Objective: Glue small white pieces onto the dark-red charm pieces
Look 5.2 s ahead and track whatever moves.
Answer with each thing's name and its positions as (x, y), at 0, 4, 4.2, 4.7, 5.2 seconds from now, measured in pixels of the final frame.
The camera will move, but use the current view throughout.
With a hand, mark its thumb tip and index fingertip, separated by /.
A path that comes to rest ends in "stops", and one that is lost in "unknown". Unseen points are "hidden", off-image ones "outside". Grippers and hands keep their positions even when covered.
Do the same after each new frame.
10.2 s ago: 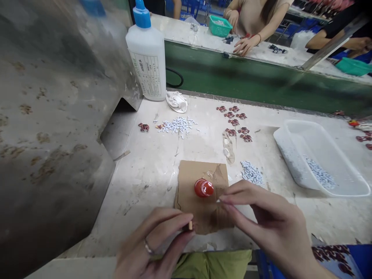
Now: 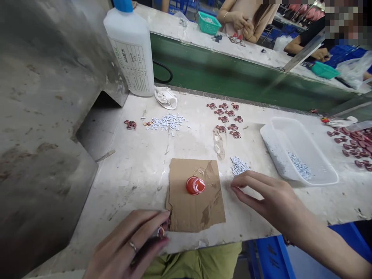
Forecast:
dark-red charm piece: (162, 229) hidden hidden hidden (156, 219)
small white piece: hidden (238, 187) (235, 184) (239, 190) (228, 188)
right hand: (236, 188)/(233, 191) (250, 194)/(243, 189) (247, 195)/(236, 189) (241, 193)/(239, 192) (245, 195)/(237, 192)

